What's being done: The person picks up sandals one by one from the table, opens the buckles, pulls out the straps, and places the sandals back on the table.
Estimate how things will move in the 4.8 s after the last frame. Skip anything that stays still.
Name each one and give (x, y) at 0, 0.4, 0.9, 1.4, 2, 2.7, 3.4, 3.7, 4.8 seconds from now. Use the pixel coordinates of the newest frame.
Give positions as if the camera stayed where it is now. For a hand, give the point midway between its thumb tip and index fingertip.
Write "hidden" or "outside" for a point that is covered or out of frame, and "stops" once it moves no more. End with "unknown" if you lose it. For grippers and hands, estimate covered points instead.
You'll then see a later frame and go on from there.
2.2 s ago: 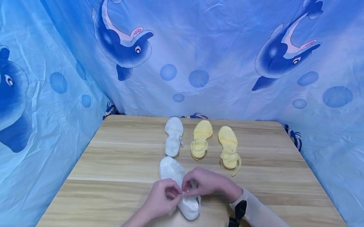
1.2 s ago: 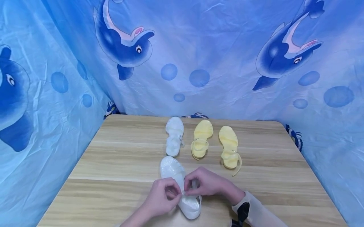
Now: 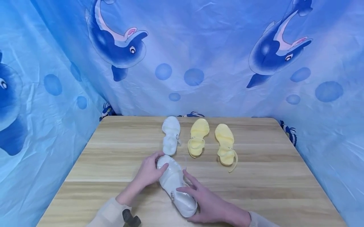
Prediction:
white sandal: (176, 186) (161, 172) (144, 150) stops
white sandal: (171, 136) (171, 136) (171, 136) (171, 136) (171, 136) (171, 136) (171, 123) (176, 114) (184, 176)
left hand: (162, 160) (148, 143) (137, 123) (141, 125) (141, 129) (164, 117) (159, 105) (161, 94) (170, 156)
right hand: (179, 207) (166, 190) (145, 163) (140, 164) (138, 168) (170, 152) (172, 142) (180, 138) (193, 181)

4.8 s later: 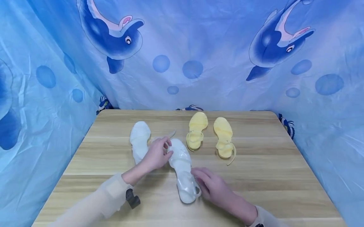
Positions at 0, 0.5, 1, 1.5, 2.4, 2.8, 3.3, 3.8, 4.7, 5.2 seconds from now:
left hand: (168, 151) (190, 171) (186, 177) (187, 178) (188, 177) (187, 177) (187, 176) (189, 176) (189, 176) (189, 173)

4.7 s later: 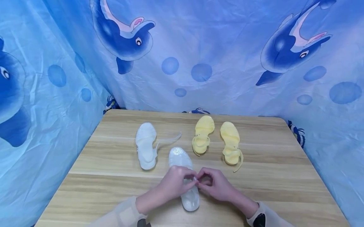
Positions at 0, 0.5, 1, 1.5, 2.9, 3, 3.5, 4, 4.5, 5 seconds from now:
right hand: (192, 185) (193, 185) (193, 185) (193, 184) (192, 183) (192, 184) (191, 183) (192, 183) (198, 181) (199, 180)

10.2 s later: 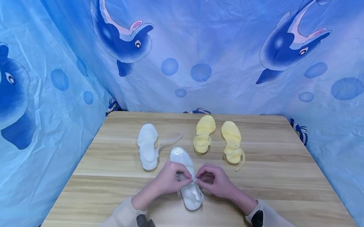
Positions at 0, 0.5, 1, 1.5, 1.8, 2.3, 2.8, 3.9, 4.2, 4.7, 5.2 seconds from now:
white sandal: (187, 178) (186, 177) (187, 177) (186, 177) (186, 178) (187, 178) (186, 179) (187, 178) (187, 177) (188, 178) (185, 163)
left hand: (189, 182) (191, 183) (192, 181) (190, 181) (190, 181) (193, 182) (189, 182) (191, 181) (191, 179) (186, 154) (182, 141)
right hand: (193, 182) (193, 182) (193, 182) (193, 182) (193, 182) (194, 182) (195, 182) (194, 182) (195, 182) (190, 192) (183, 177)

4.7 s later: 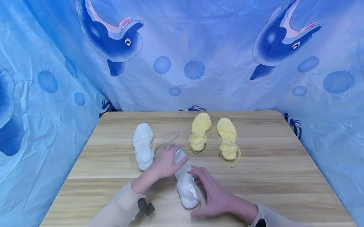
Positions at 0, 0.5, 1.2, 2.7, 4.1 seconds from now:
white sandal: (184, 178) (181, 162) (174, 144) (171, 144) (171, 144)
yellow sandal: (200, 132) (200, 132) (200, 132) (205, 147) (201, 174)
left hand: (182, 153) (178, 140) unknown
right hand: (186, 191) (179, 177) (172, 156) (198, 166) (195, 185)

